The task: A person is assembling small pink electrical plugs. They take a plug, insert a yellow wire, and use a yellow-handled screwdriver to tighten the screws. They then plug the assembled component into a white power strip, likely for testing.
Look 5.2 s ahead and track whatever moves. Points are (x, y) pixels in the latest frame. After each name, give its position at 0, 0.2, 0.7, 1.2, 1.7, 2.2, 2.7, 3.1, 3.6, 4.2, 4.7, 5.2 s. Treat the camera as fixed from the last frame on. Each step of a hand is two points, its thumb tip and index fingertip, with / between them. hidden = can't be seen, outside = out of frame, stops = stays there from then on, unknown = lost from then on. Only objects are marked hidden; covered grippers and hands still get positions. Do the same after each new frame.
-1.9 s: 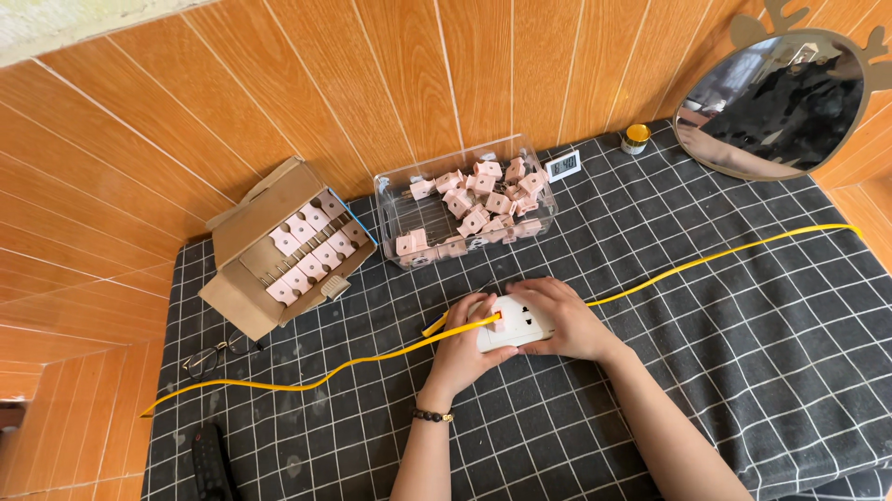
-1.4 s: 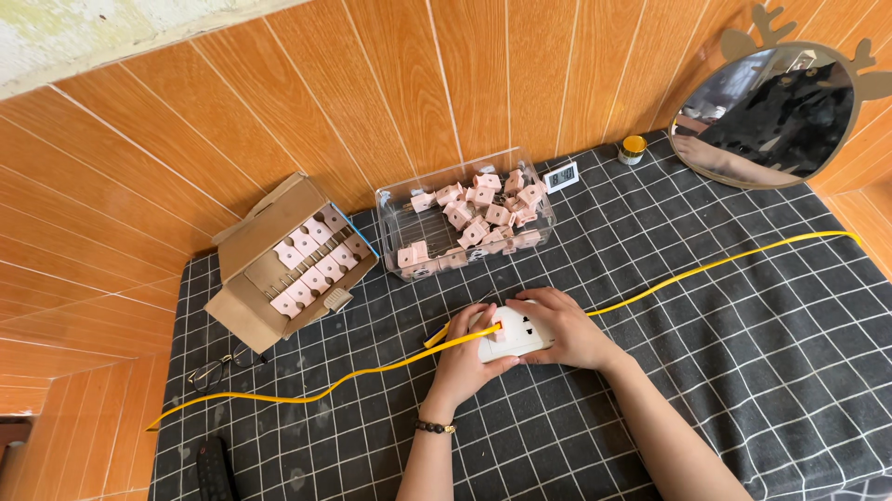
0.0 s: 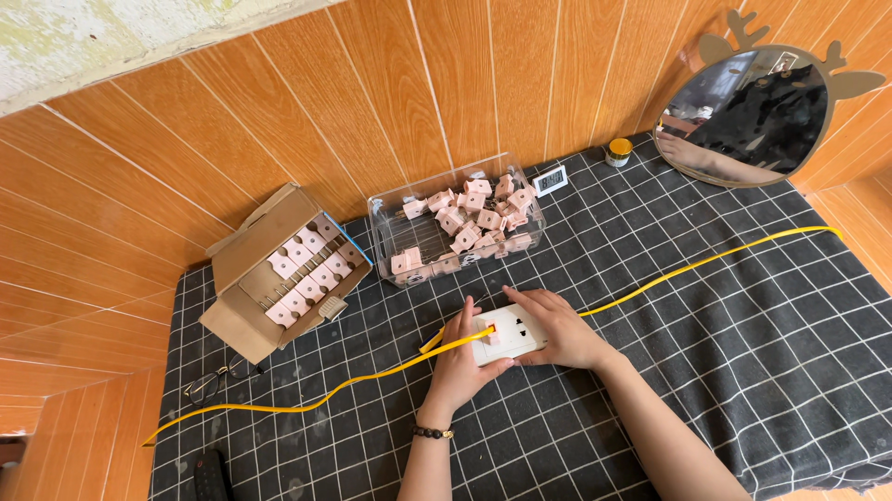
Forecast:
left hand: (512, 359)/(474, 299) (513, 361)/(487, 310) (512, 361)/(479, 296) (509, 359)/(486, 308) (512, 359)/(478, 298) (513, 359)/(473, 296) (512, 359)/(473, 296) (512, 359)/(470, 295) (513, 359)/(475, 296) (508, 358)/(489, 310) stops

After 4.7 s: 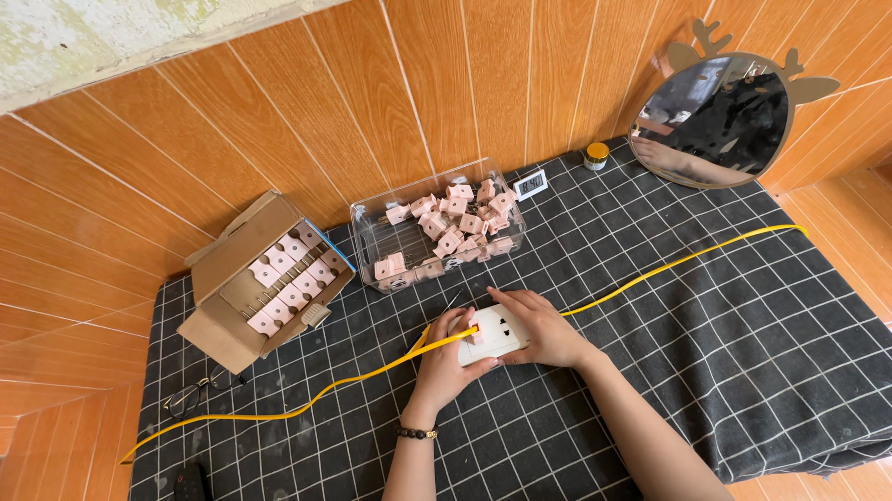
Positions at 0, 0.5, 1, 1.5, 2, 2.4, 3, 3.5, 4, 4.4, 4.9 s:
left hand: (494, 362)/(474, 313) (494, 362)/(474, 313) (495, 360)/(466, 304) (495, 361)/(461, 301) (496, 358)/(462, 299) (495, 360)/(470, 307) (496, 359)/(465, 301) (497, 360)/(471, 307) (496, 360)/(471, 309) (497, 360)/(465, 301) (497, 359)/(461, 298)

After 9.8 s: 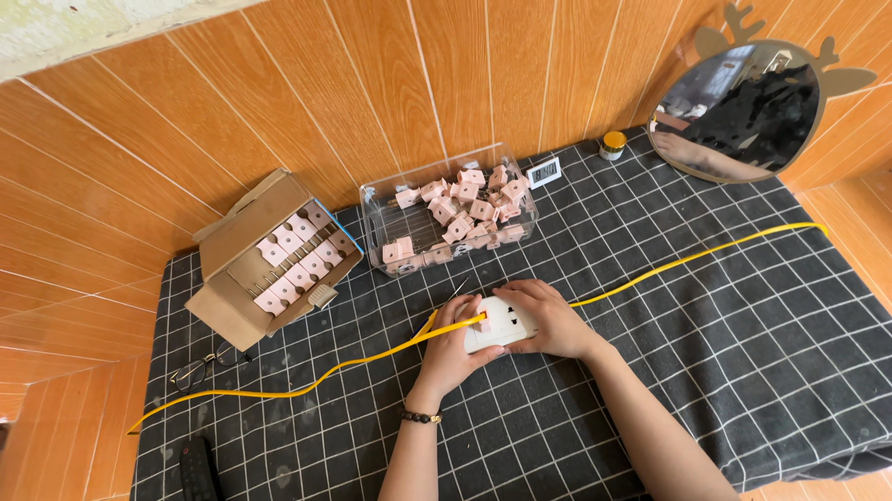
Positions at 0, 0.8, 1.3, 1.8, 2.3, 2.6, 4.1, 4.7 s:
pink plug with yellow wire: (482, 319) (482, 319) (482, 319) (482, 319) (482, 319) (489, 322) (511, 311) (511, 311)
right hand: (502, 354)/(496, 292) (502, 358)/(499, 283) (502, 356)/(497, 285) (501, 355)/(495, 286) (486, 343)/(485, 289) (483, 333)/(482, 313) (507, 357)/(503, 283) (505, 356)/(500, 292)

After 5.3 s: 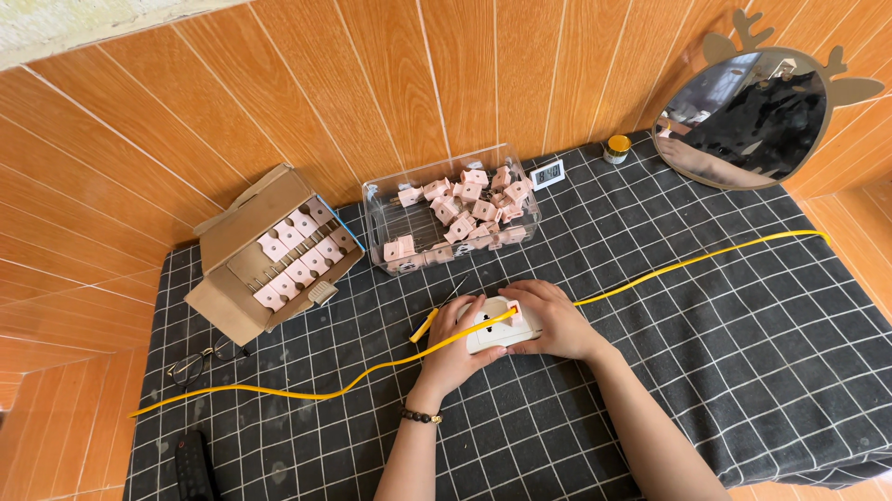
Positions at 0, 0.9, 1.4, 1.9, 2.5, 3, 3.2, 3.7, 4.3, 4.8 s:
right hand: (505, 356)/(502, 291) (508, 356)/(510, 269) (507, 354)/(513, 267) (507, 358)/(506, 280) (507, 357)/(505, 279) (507, 356)/(506, 279) (505, 355)/(501, 291) stops

